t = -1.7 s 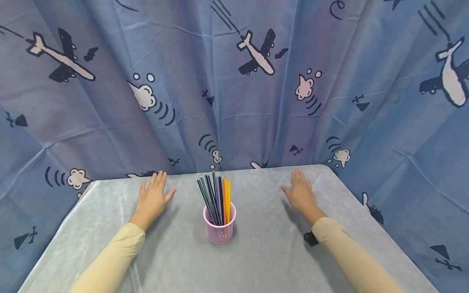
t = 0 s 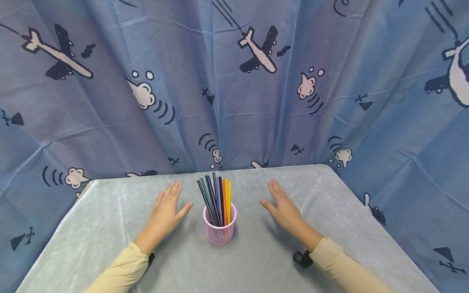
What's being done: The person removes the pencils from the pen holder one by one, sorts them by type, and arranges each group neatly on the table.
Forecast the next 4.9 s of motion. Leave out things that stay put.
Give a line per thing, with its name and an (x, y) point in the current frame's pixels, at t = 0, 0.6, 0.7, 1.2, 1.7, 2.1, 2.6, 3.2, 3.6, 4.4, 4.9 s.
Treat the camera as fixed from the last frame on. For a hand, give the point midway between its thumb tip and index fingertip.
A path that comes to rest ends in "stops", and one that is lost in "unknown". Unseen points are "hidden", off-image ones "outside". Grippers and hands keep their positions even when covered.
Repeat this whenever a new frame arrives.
left hand: (195, 193) (200, 197) (201, 197) (205, 200) (210, 203) (214, 208) stops
right hand: (274, 191) (269, 195) (268, 195) (265, 197) (261, 200) (257, 201) (255, 201) (250, 200) (246, 200) (242, 195) (239, 192)

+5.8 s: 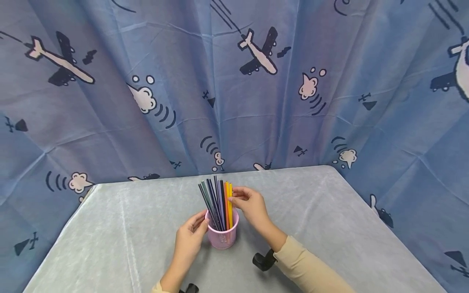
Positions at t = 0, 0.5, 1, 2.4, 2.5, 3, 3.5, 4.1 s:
yellow pencil with blue eraser: (231, 211) (232, 210) (234, 205) (247, 188) (248, 187) (252, 192) (254, 199) (254, 205)
right hand: (238, 194) (238, 192) (242, 188) (257, 171) (259, 171) (263, 173) (263, 180) (263, 184)

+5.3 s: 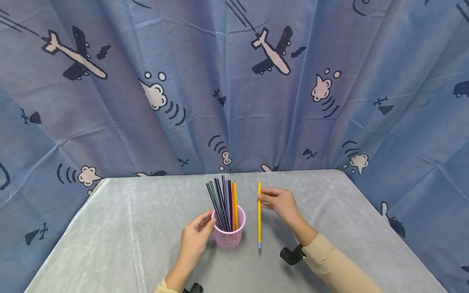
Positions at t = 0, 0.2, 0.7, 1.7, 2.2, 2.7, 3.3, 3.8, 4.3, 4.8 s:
yellow pencil with blue eraser: (259, 215) (259, 216) (258, 219) (256, 225) (255, 226) stops
right hand: (267, 193) (266, 194) (264, 196) (261, 204) (260, 206) (259, 209) stops

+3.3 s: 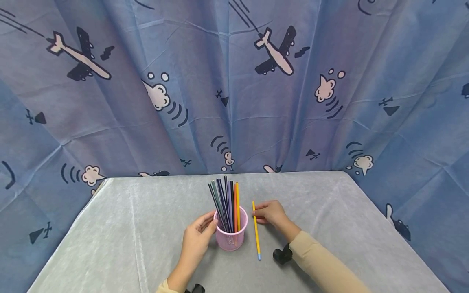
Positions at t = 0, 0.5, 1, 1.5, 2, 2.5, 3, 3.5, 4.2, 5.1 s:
right hand: (261, 211) (260, 211) (262, 213) (263, 213) (264, 202) (261, 198) (256, 197) (252, 198) (248, 197) (245, 196)

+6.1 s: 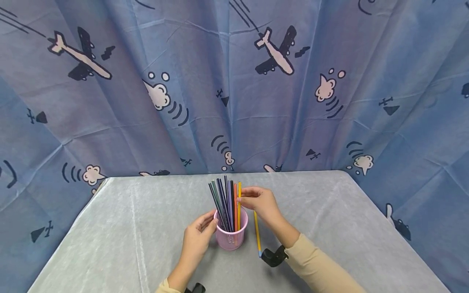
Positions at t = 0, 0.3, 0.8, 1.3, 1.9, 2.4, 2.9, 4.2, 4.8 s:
yellow pencil with blue eraser: (240, 210) (240, 208) (240, 209) (241, 209) (243, 205) (247, 200) (250, 196) (262, 198) (266, 204)
right hand: (247, 195) (249, 193) (249, 193) (249, 193) (253, 190) (257, 185) (261, 182) (272, 182) (274, 187)

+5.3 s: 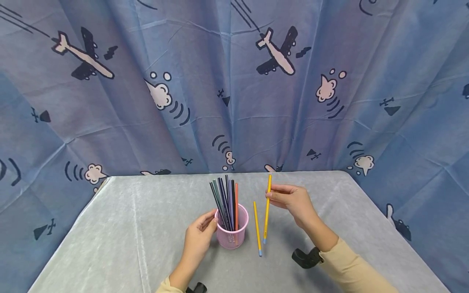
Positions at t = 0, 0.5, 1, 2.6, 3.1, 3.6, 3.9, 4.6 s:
yellow pencil with blue eraser: (267, 209) (269, 211) (269, 213) (265, 225) stops
right hand: (276, 189) (276, 190) (275, 193) (270, 206) (270, 209) stops

